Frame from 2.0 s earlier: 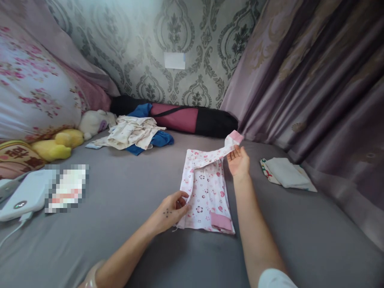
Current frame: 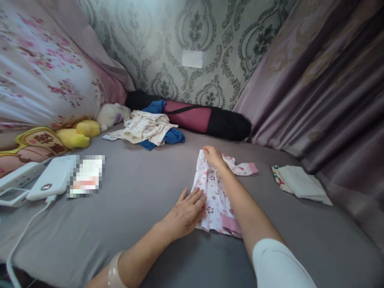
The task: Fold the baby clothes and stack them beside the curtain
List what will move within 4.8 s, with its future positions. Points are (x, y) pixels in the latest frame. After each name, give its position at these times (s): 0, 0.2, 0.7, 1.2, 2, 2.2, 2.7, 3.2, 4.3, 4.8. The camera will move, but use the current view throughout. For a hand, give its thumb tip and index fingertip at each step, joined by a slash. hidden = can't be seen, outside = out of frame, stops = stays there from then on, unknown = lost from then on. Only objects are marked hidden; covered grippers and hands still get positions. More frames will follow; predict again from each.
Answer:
left hand: (203, 213)/(209, 200) (206, 217)/(208, 198) (199, 200)/(201, 190) (184, 186)/(186, 180) (179, 182)/(183, 177) (179, 182)/(182, 178) (186, 178)/(186, 173) (210, 160)/(213, 157) (212, 158)/(212, 153) (201, 160)/(200, 160)
right hand: (205, 151)/(202, 149) (202, 151)/(199, 147) (201, 150)/(200, 144) (194, 158)/(199, 152) (185, 203)/(191, 184) (180, 221)/(186, 198) (244, 161)/(243, 159) (253, 166)/(254, 167) (253, 153)/(253, 151) (210, 182)/(202, 181)

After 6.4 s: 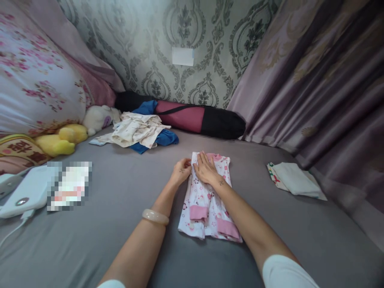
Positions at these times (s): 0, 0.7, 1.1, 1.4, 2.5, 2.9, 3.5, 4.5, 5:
pink floral baby shirt: (208, 194) (212, 188) (212, 191) (211, 194) (211, 194) (211, 195) (214, 194) (212, 165) (210, 165)
left hand: (189, 167)/(191, 161) (183, 162)/(185, 158) (182, 163)/(185, 159) (182, 164)/(185, 160) (185, 199)/(197, 188) (182, 214)/(194, 207) (190, 213)/(201, 212) (201, 149)/(195, 150) (198, 162)/(199, 158)
right hand: (194, 164)/(197, 154) (191, 176)/(197, 165) (186, 192)/(193, 177) (178, 211)/(186, 190) (238, 205)/(235, 198) (240, 223)/(233, 212) (240, 222)/(228, 215) (229, 160)/(230, 160) (228, 166)/(225, 161)

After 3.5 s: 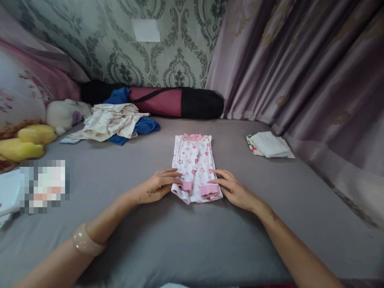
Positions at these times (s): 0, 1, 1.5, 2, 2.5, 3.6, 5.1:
pink floral baby shirt: (194, 167) (195, 144) stops
left hand: (174, 186)/(185, 184) (182, 131)/(178, 134) (181, 144)/(182, 140) (190, 137)/(190, 131) (192, 140)/(187, 134) (192, 139)/(188, 131) (170, 140)/(169, 138)
right hand: (220, 186)/(209, 183) (211, 138)/(212, 137) (210, 143)/(208, 139) (197, 139)/(195, 132) (195, 141)/(197, 134) (200, 139)/(203, 130) (178, 139)/(179, 133)

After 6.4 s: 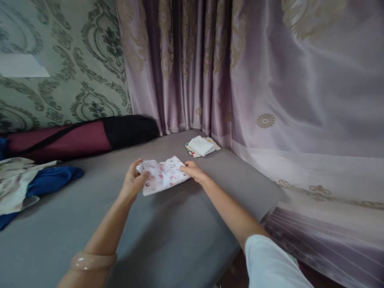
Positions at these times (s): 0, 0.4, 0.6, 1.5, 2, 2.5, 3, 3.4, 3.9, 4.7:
pink floral baby shirt: (164, 175) (213, 172) (220, 167) (227, 163) (225, 162) (205, 167) stops
cream patterned baby cardigan: (15, 180) (15, 180) (15, 180) (15, 180) (15, 180) (15, 180) (15, 180) (15, 180) outside (67, 198)
left hand: (149, 172)/(143, 161) (201, 180)/(201, 167) (205, 184)/(206, 170) (162, 185)/(161, 177) (164, 184)/(162, 177) (163, 183)/(161, 176) (136, 180)/(141, 179) outside outside (18, 155)/(21, 140)
right hand: (180, 169)/(179, 168) (228, 166)/(221, 163) (236, 163)/(227, 159) (213, 160)/(213, 153) (215, 160)/(214, 154) unknown

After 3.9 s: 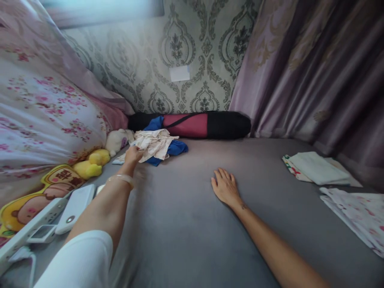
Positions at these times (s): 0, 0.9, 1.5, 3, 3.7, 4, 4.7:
cream patterned baby cardigan: (152, 143) (225, 179) (223, 178) (247, 172) (235, 168) (233, 162) (235, 161)
left hand: (143, 150)/(141, 149) (187, 132)/(189, 122) (228, 165)/(213, 138) (197, 145)/(194, 145) (195, 135)/(190, 136) (201, 135)/(199, 133) (208, 136)/(203, 134)

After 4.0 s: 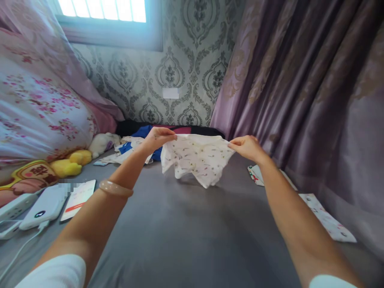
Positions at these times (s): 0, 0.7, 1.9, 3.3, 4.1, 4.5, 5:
cream patterned baby cardigan: (198, 158) (200, 159) (200, 156) (200, 175) (197, 198) (197, 191) (197, 191)
left hand: (179, 140)/(178, 138) (184, 141)/(181, 140) (177, 136)/(177, 136) (167, 132)/(169, 133) (180, 166)/(180, 167) (181, 162)/(181, 163) (174, 161)/(172, 164)
right hand: (226, 151)/(228, 149) (226, 149)/(227, 148) (231, 141)/(230, 141) (246, 149)/(243, 147) (218, 171)/(217, 172) (218, 168)/(217, 169) (225, 162)/(223, 168)

